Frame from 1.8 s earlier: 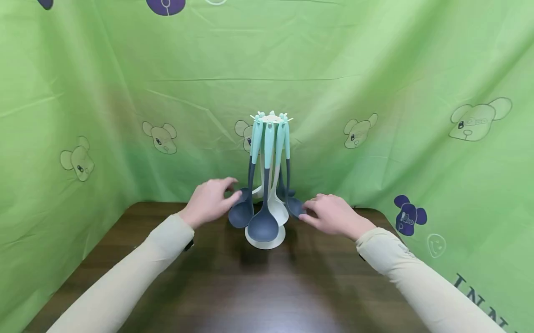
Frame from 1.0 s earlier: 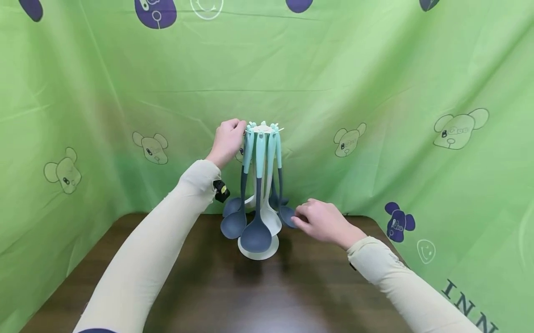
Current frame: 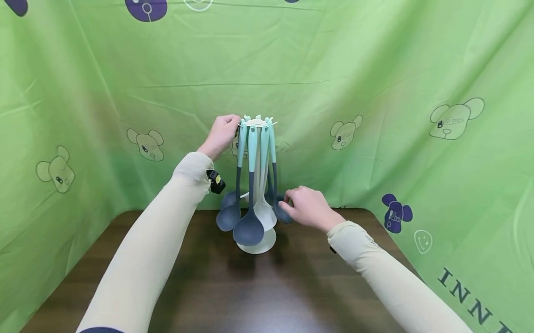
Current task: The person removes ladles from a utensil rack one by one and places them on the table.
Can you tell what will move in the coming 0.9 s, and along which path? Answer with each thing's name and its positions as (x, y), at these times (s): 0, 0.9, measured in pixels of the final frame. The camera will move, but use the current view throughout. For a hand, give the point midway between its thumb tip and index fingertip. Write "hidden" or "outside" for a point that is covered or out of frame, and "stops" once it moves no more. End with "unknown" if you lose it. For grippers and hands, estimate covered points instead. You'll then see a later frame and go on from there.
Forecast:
right hand: (289, 204) (280, 191)

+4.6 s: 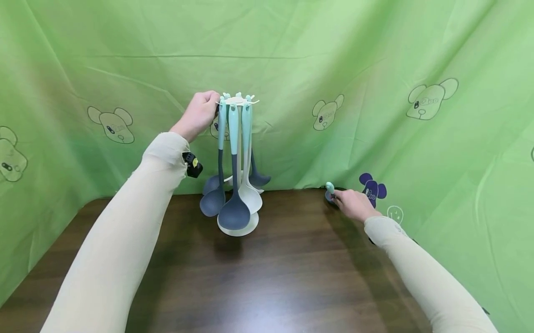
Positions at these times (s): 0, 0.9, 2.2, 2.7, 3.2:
dark gray ladle with mint handle: (331, 193) (330, 225) (333, 227) (342, 226) (346, 226)
right hand: (341, 202) (340, 222) (339, 235) (352, 234) (357, 233)

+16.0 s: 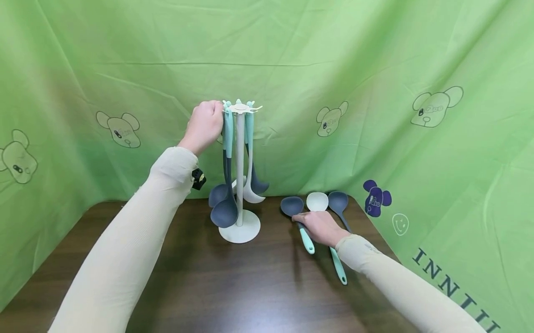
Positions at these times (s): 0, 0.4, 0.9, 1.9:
dark gray ladle with mint handle: (300, 223) (304, 229) (305, 234) (306, 237)
right hand: (303, 223) (306, 225) (308, 227) (271, 197)

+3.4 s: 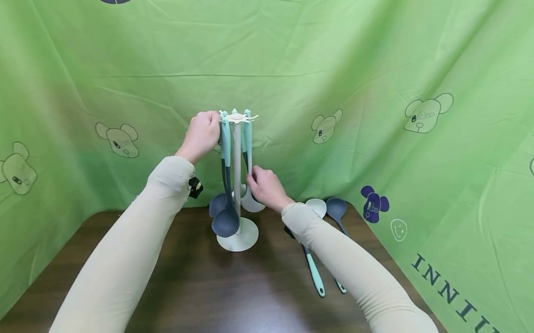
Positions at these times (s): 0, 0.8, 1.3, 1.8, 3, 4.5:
white ladle with mint handle: (249, 166) (253, 166) (252, 166) (255, 166) (275, 188) (277, 237)
right hand: (255, 178) (259, 178) (257, 178) (259, 178) (278, 199) (283, 234)

